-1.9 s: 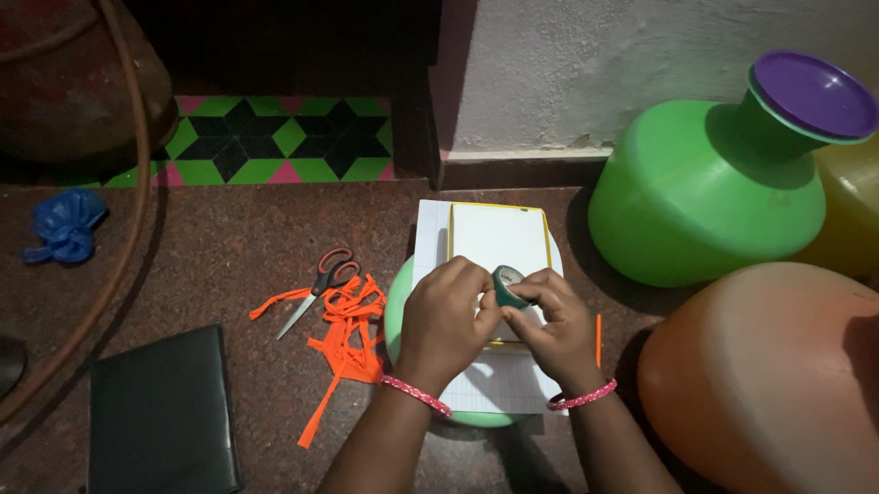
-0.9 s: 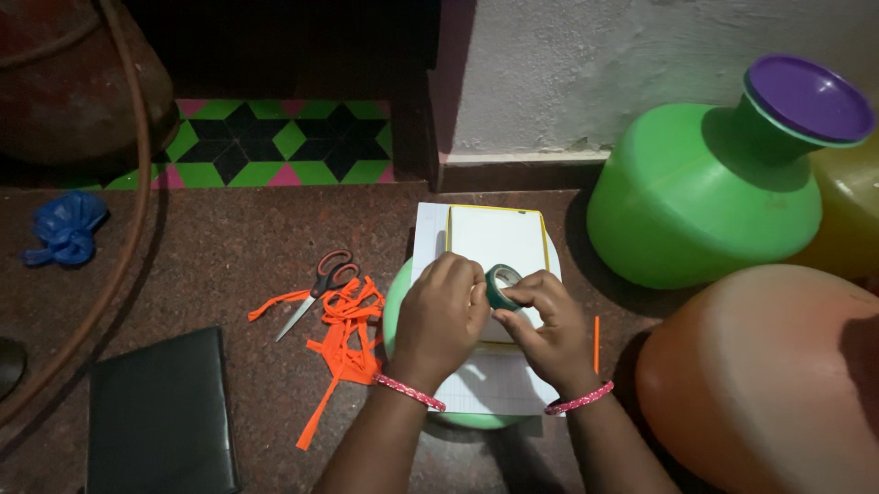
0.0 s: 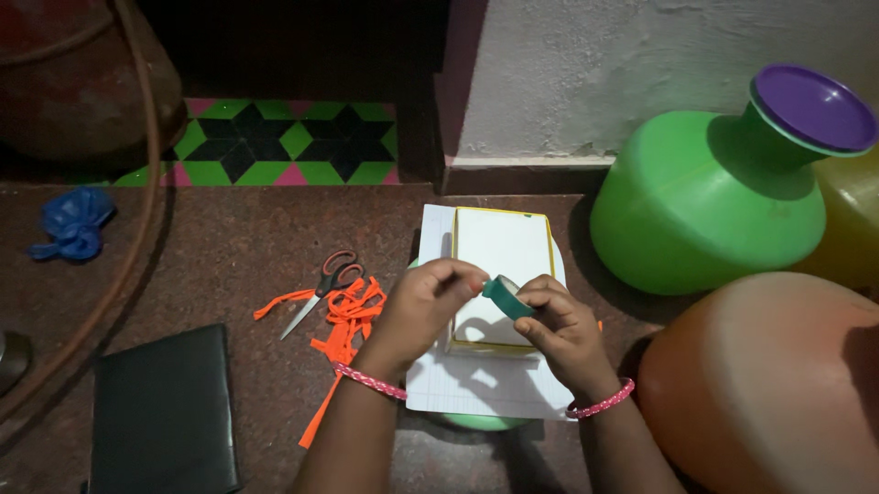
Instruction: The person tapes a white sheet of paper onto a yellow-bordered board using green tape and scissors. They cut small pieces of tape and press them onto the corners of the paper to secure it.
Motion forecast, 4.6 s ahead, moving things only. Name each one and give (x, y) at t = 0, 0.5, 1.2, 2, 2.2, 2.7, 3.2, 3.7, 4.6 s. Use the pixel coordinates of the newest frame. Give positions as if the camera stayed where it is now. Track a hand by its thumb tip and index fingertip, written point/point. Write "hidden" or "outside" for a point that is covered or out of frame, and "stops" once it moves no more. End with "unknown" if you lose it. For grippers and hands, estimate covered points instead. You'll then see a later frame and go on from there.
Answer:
green tape roll: (508, 298) (513, 295) (511, 282) (540, 267) (516, 267) (475, 276) (533, 264) (545, 261) (519, 262)
scissors with black and orange handles: (324, 288) (324, 288) (324, 288) (263, 261) (347, 187) (438, 241) (354, 234) (323, 212) (314, 202)
left hand: (479, 282)/(483, 281) (448, 267)/(450, 269) (297, 328)/(286, 305) (305, 273)/(307, 276) (375, 252)/(389, 255) (486, 288)/(468, 284) (386, 266)/(380, 251) (316, 264)/(312, 257) (316, 232)/(316, 237)
right hand: (517, 326)/(514, 309) (520, 322)/(519, 305) (520, 305)/(520, 286) (543, 292)/(543, 275) (518, 296)/(518, 275) (483, 313)/(479, 297) (535, 285)/(536, 266) (548, 283)/(549, 263) (524, 285)/(523, 273)

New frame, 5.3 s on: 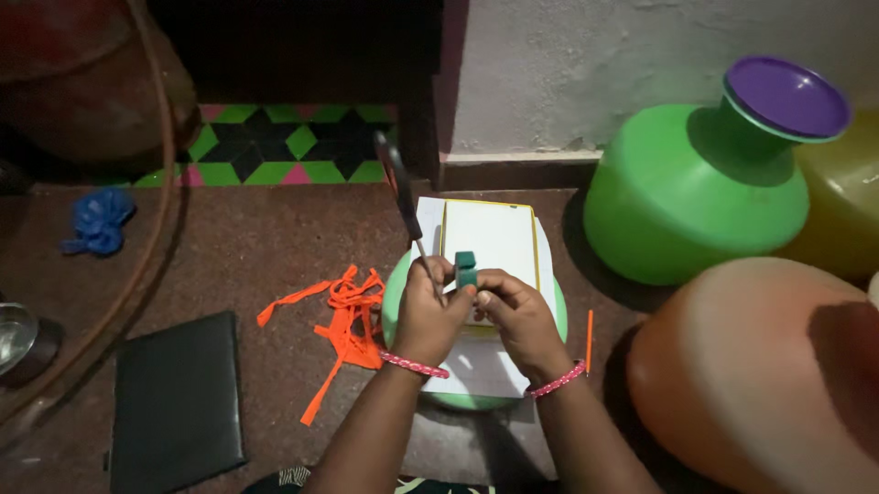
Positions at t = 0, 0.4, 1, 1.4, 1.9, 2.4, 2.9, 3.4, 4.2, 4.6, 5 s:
green tape roll: (466, 270) (461, 271) (450, 275) (441, 279) (483, 290) (483, 291) (488, 295) (483, 295) (486, 307) (473, 299) (457, 292)
scissors with black and orange handles: (412, 222) (497, 240) (512, 283) (579, 287) (556, 248) (547, 248) (548, 248) (544, 249) (540, 250) (561, 245) (567, 264)
left hand: (477, 293)/(450, 278) (462, 303)/(457, 286) (455, 310)/(460, 294) (445, 296)/(440, 235) (490, 300)/(491, 273) (498, 298)/(493, 277) (501, 306)/(499, 283) (500, 305)/(493, 281) (484, 302)/(502, 290) (474, 286)/(489, 275) (459, 260)/(464, 267)
right hand: (480, 296)/(471, 285) (565, 269)/(574, 237) (542, 291)/(533, 262) (568, 293)/(578, 238) (511, 282)/(541, 230) (504, 283)/(531, 233) (506, 275)/(546, 231) (502, 285)/(532, 234) (506, 284)/(524, 241) (530, 276)/(540, 244) (547, 299)/(552, 258)

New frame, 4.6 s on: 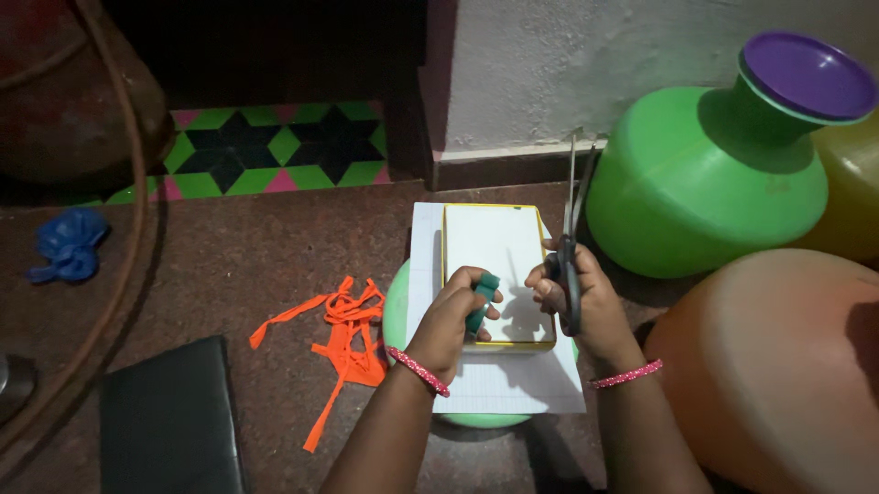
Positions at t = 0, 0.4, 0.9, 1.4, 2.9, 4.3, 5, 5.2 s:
green tape roll: (479, 310) (464, 304) (473, 296) (471, 304) (453, 306) (461, 327) (464, 426) (464, 426)
scissors with black and orange handles: (569, 247) (567, 269) (513, 282) (499, 288) (549, 304) (500, 338) (517, 319) (599, 270)
left hand: (479, 297)/(494, 283) (463, 270)/(467, 277) (457, 264)/(468, 271) (454, 264)/(465, 269) (447, 266)/(454, 274) (473, 289)/(477, 296) (442, 267)/(448, 270) (431, 258)/(436, 258)
right hand: (538, 282)/(545, 247) (555, 305)/(557, 259) (483, 315)/(499, 280) (478, 324)/(489, 287) (600, 328)/(575, 284) (540, 339)/(526, 313) (569, 324)/(550, 288) (621, 297)/(633, 277)

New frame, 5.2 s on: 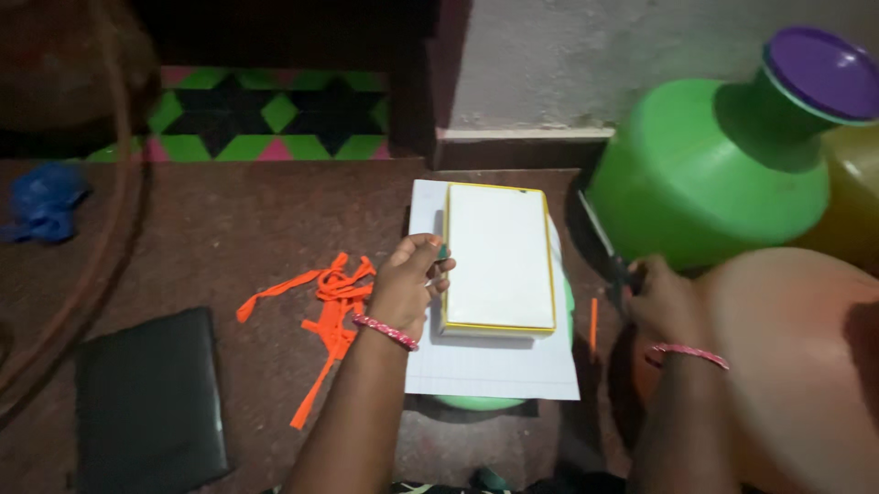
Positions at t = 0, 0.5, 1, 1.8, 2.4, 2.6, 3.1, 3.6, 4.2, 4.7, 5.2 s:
scissors with black and orange handles: (614, 261) (573, 300) (585, 311) stops
small piece of green tape: (444, 252) (447, 253) (491, 270) (546, 292) (515, 360) (512, 370) (543, 338) (560, 314) (545, 309) (501, 326) (510, 306)
white lined paper sheet: (493, 366) (493, 366) (493, 366) (493, 366) (481, 360) (480, 359) (479, 343) (493, 327) (486, 327) stops
left hand: (435, 240)/(441, 240) (441, 242)/(444, 246) (482, 259)/(489, 261) (459, 243)/(465, 241) (472, 312)/(477, 288) (470, 315)/(473, 289) (468, 315)/(464, 304) (469, 312)/(465, 307) (454, 355)/(461, 302) (452, 315)/(456, 300) (461, 326)/(456, 304)
right hand: (622, 289)/(635, 270) (572, 315)/(588, 317) (585, 258)/(594, 253) (547, 298)/(555, 287) (537, 399)/(522, 361) (537, 390)/(520, 369) (538, 355)/(545, 343) (546, 324)/(567, 315) (540, 321)/(557, 312) (507, 339)/(510, 331) (507, 325)/(519, 308)

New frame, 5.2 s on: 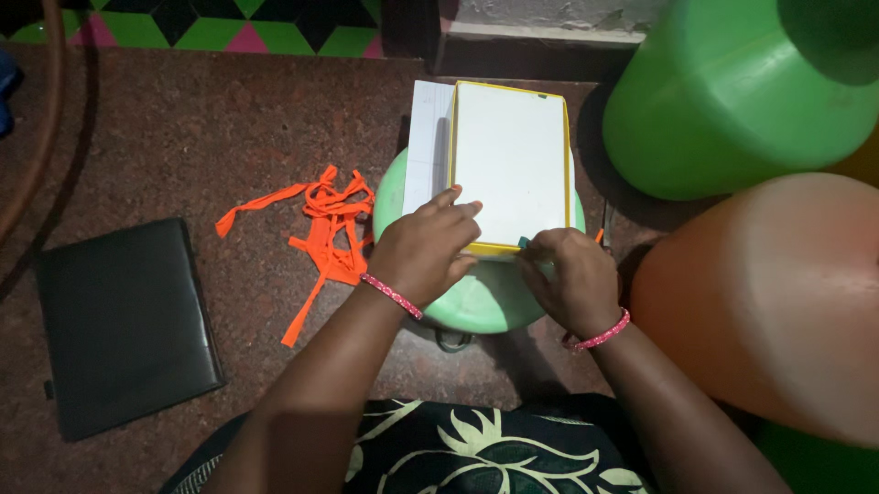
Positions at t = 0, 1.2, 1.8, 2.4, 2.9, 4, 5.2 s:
small piece of green tape: (525, 243) (552, 228) (552, 226) hidden hidden hidden (493, 247)
right hand: (520, 263)/(536, 246) (546, 254)/(563, 231) (548, 257)/(564, 225) (510, 256)/(510, 243) (503, 263)/(504, 250) (496, 255)/(502, 248) (505, 254)/(503, 239)

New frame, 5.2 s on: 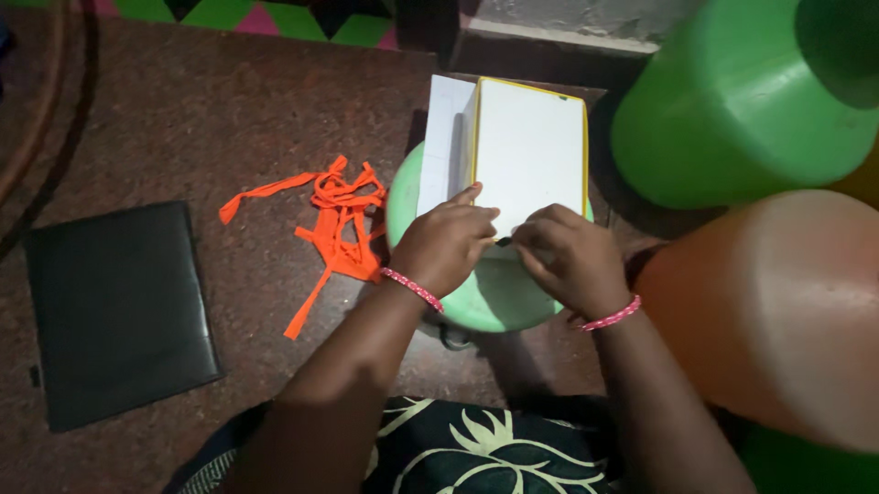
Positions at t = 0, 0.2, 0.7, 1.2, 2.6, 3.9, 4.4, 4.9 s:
white lined paper sheet: (500, 252) (495, 252) (493, 249) (486, 250) (480, 251) (509, 252) (506, 252) (520, 250)
left hand: (488, 242)/(489, 237) (488, 241)/(488, 236) (487, 239)/(487, 235) (487, 238)/(489, 233) (481, 240)/(476, 209) (430, 186)/(409, 163) (457, 201)/(450, 186) (478, 197)/(463, 158)
right hand: (519, 248)/(518, 234) (512, 255)/(512, 238) (509, 247)/(512, 235) (496, 249)/(506, 230) (501, 251)/(507, 234) (615, 195)/(596, 190) (571, 210)/(557, 202) (592, 220)/(588, 201)

